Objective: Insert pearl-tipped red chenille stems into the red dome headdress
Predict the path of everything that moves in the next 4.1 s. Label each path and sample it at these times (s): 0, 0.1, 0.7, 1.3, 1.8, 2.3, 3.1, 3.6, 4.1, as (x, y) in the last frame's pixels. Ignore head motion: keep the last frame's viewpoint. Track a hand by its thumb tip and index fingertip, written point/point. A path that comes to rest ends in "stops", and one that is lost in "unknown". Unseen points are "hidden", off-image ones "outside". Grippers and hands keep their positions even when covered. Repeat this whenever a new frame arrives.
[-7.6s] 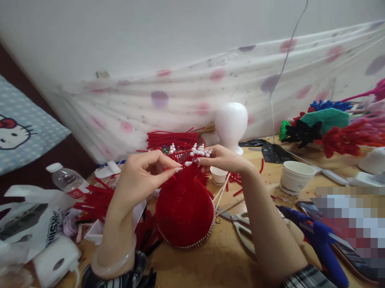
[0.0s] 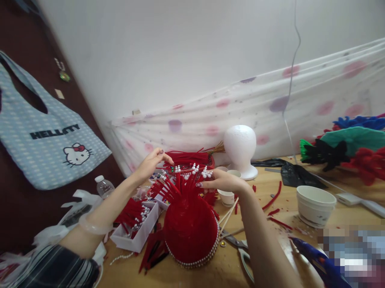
bunch of pearl-tipped red chenille stems: (197, 176) (197, 176) (198, 178) (199, 175) (208, 178) (196, 176) (189, 178) stops
left hand: (167, 152)/(166, 159) (156, 145)/(154, 155) (150, 171)/(148, 165) (190, 188)/(195, 178) (206, 184)/(211, 172) (196, 178)/(200, 167) (197, 178)/(200, 172) (197, 177)/(199, 176) (196, 177)/(197, 178)
right hand: (198, 186)/(202, 189) (198, 186)/(202, 189) (200, 188)/(199, 186) (212, 191)/(218, 194) (213, 184)/(220, 189) (205, 176)/(208, 179) (198, 175)/(201, 177) (202, 176)/(205, 176) (221, 233)/(240, 267)

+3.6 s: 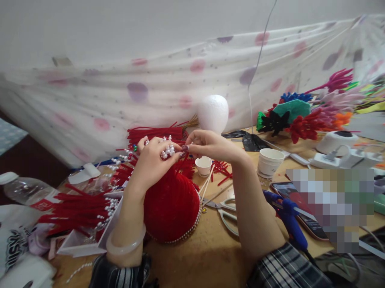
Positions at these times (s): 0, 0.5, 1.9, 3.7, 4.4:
blue hot glue gun: (285, 210) hidden (205, 179) (208, 176) (281, 195)
left hand: (178, 152)/(180, 150) (177, 152)/(178, 152) (172, 151)/(169, 153) stops
right hand: (185, 149)/(188, 149) (224, 210)/(247, 237) (192, 180)/(189, 180) (191, 174)/(188, 176) (259, 192)/(265, 200)

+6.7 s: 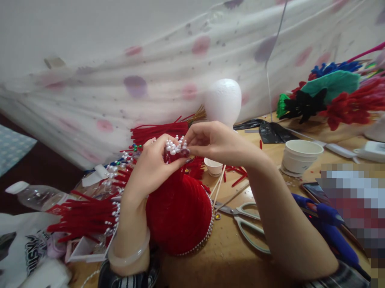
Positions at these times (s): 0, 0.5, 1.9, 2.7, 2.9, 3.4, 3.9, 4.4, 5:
wooden stick: (235, 195) (235, 195) (258, 225) (209, 243) (214, 238) (210, 241) (203, 241) (201, 242) (199, 243)
left hand: (186, 156)/(179, 150) (188, 157)/(184, 136) (179, 155)/(184, 151) (183, 158)/(186, 150) (181, 158)/(185, 151) (182, 158)/(185, 153) (181, 159)/(184, 154) stops
right hand: (186, 152)/(186, 150) (180, 153)/(185, 152) (236, 216)/(241, 221) (205, 234)/(191, 239) (213, 230)/(198, 235) (204, 227)/(195, 245) (199, 235)/(186, 250) (195, 235)/(188, 259) (191, 239)/(183, 258)

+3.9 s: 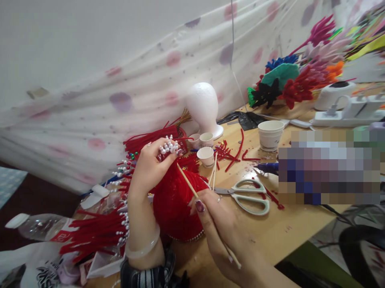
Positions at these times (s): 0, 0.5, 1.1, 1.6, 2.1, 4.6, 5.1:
wooden stick: (206, 210) (203, 212) (200, 213) (200, 215) (195, 207) hidden (189, 199)
bunch of pearl-tipped red chenille stems: (170, 149) (172, 150) (174, 149) (173, 150) (177, 149) (180, 153) (181, 147)
right hand: (201, 204)/(194, 219) (198, 206)/(197, 227) (195, 209)/(193, 227) stops

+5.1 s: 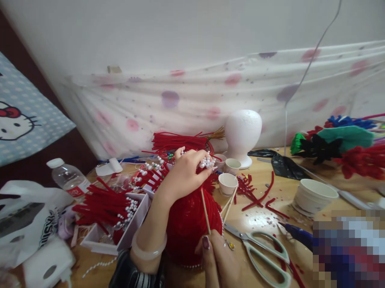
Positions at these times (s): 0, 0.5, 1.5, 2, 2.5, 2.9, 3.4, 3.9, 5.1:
wooden stick: (209, 228) (205, 243) (214, 257) (235, 200) (231, 198) (225, 190) (238, 200) (245, 233) (237, 232)
left hand: (210, 167)/(208, 166) (208, 169)/(207, 168) (208, 174)/(215, 164) (202, 181)/(212, 166) (200, 165)/(209, 157) (202, 206)/(212, 202) outside (167, 273)/outside (103, 221)/(117, 210)
right hand: (205, 239)/(196, 257) (201, 241)/(190, 255) (213, 254)/(200, 280) (225, 186)/(218, 182) (224, 185)/(216, 187) (222, 189)/(217, 180) (241, 217)/(227, 205) (262, 243)/(231, 216) (231, 245)/(223, 241)

